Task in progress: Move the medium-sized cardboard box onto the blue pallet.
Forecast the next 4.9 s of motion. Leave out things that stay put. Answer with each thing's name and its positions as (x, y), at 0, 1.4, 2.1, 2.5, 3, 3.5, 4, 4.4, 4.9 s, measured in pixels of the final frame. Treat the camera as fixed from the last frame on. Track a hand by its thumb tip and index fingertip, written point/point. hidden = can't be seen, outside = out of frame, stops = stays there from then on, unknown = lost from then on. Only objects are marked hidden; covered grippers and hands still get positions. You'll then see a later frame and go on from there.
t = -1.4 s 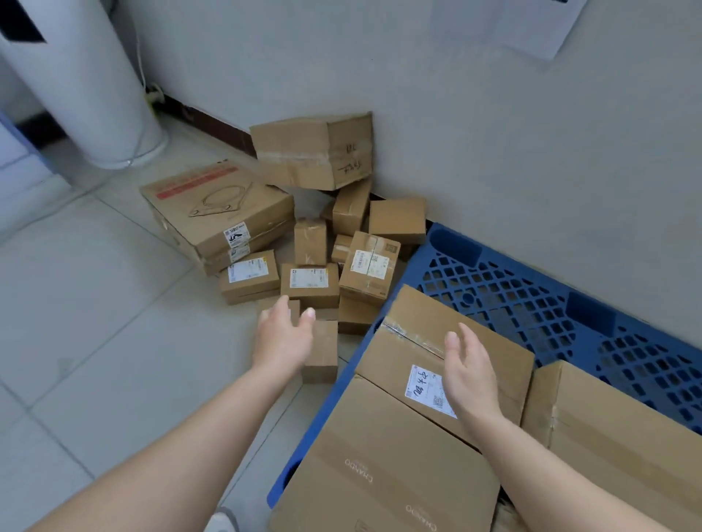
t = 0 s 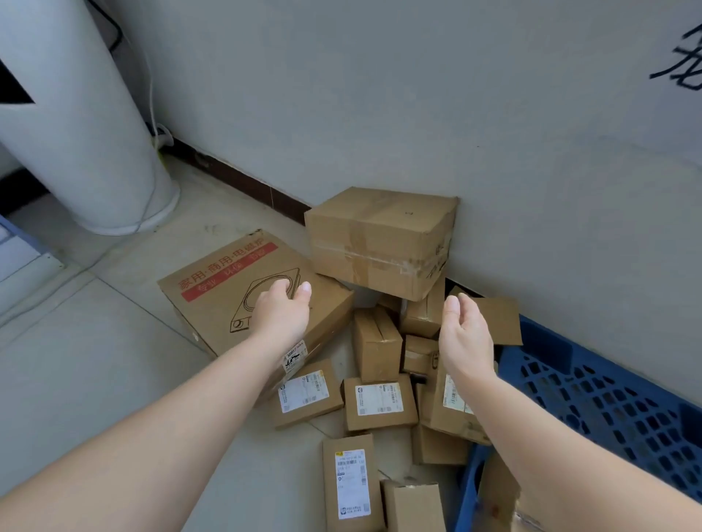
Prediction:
medium taped cardboard box marked V4: (382, 239) (385, 241) (394, 263) (454, 305) (537, 407) outside outside outside outside
left hand: (301, 278)/(285, 274) (330, 195)/(324, 202) (344, 206)/(332, 217) (403, 243)/(388, 229) (492, 353)/(473, 334) outside/(662, 512) outside outside outside
right hand: (456, 295)/(464, 286) (439, 213)/(448, 214) (477, 249)/(494, 242) (597, 329)/(614, 312) outside outside unknown

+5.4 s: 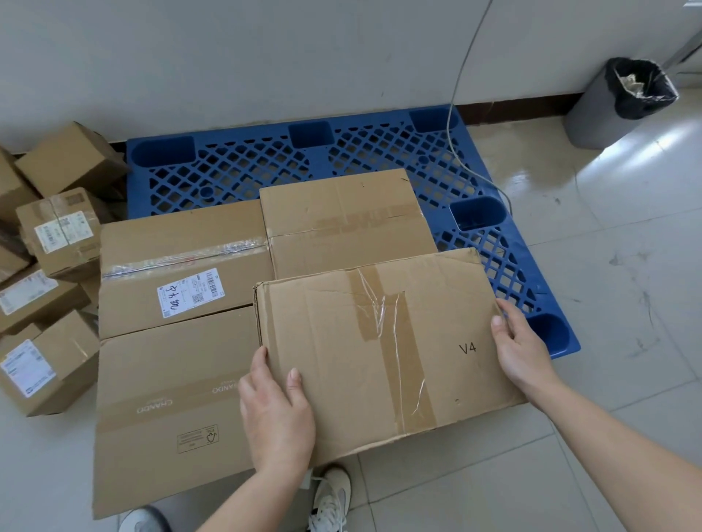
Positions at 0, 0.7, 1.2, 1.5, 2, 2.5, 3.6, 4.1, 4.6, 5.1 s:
left hand: (292, 370)/(262, 346) (304, 376)/(278, 348) (274, 326)/(243, 299) (190, 296)/(160, 275) outside outside outside outside outside outside
right hand: (495, 315)/(497, 296) (472, 320)/(482, 303) (429, 274)/(443, 256) (348, 238)/(362, 218) (88, 200)/(114, 179) outside outside outside outside outside

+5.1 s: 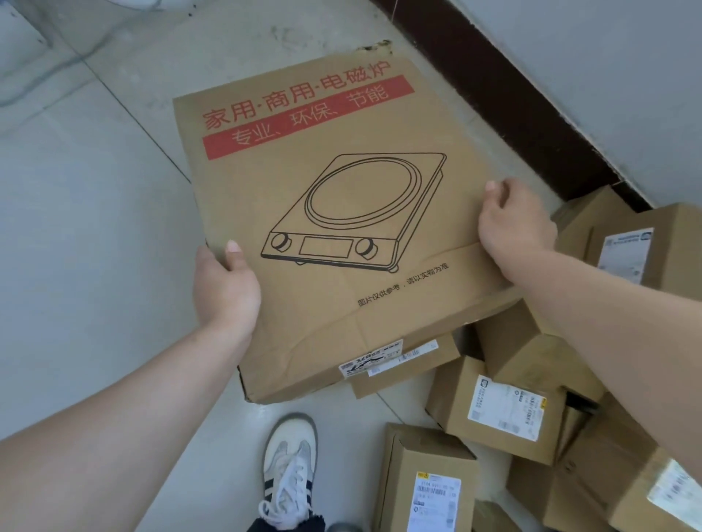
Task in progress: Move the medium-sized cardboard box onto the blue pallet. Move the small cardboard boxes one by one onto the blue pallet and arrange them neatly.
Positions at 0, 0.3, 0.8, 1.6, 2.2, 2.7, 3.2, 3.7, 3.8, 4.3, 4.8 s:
flat induction cooker box with red print: (346, 219) (402, 201) (691, 213) outside outside outside outside outside outside outside outside
left hand: (222, 243)/(221, 249) (234, 215)/(223, 209) (568, 116)/(361, 58) unknown
right hand: (497, 179)/(498, 193) (650, 190)/(656, 188) unknown

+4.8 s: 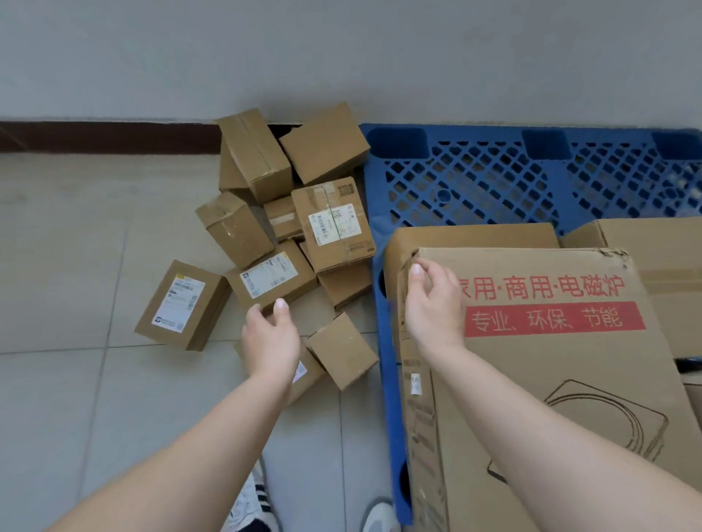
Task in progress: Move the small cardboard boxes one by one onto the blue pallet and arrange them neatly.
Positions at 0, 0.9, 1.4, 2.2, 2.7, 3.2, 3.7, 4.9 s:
small SF box with QR code and white label: (333, 224) (327, 224) (323, 223) (423, 161) (625, 202) outside outside (693, 294)
left hand: (272, 299)/(256, 300) (285, 246)/(280, 250) (298, 235)/(288, 228) (367, 171)/(349, 143) (593, 216)/(570, 184) outside outside/(701, 301) (384, 184)/(370, 177)
right hand: (419, 263)/(417, 254) (347, 223)/(351, 226) (353, 224)/(364, 218) (490, 186)/(510, 165) outside outside outside (519, 160)/(506, 153)

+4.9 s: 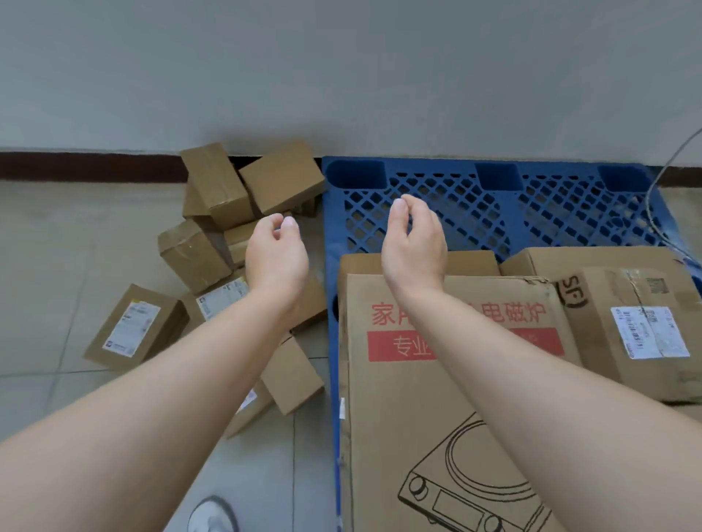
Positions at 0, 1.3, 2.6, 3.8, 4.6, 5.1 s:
small plain cardboard box: (291, 375) (300, 378) (255, 283) outside outside outside
left hand: (283, 218)/(280, 210) (276, 396)/(288, 392) (233, 278)/(221, 270) outside outside outside
right hand: (402, 198)/(402, 190) (247, 367)/(264, 367) (287, 254)/(289, 231) outside outside outside

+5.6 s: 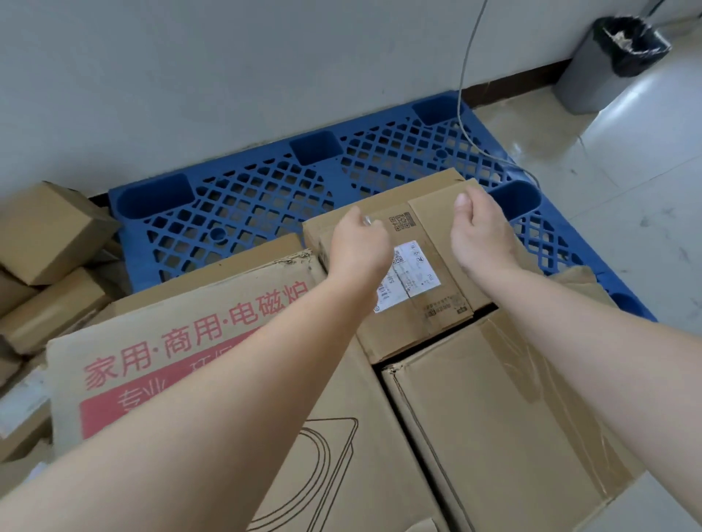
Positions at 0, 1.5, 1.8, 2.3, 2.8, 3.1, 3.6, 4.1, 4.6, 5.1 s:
small cardboard box with white and yellow label: (37, 497) (37, 497) (37, 497) (47, 501) outside outside outside (208, 230) (471, 211) (503, 207)
left hand: (375, 226)/(386, 214) outside outside (17, 527)/(35, 512) outside outside outside (139, 256)/(115, 213) (428, 221)/(403, 185) (475, 218)/(457, 187)
right hand: (465, 192)/(458, 192) outside (0, 466)/(21, 456) (68, 471)/(77, 478) (11, 467)/(21, 452) outside outside (270, 210)/(286, 174) (539, 195)/(534, 168) (566, 189)/(555, 169)

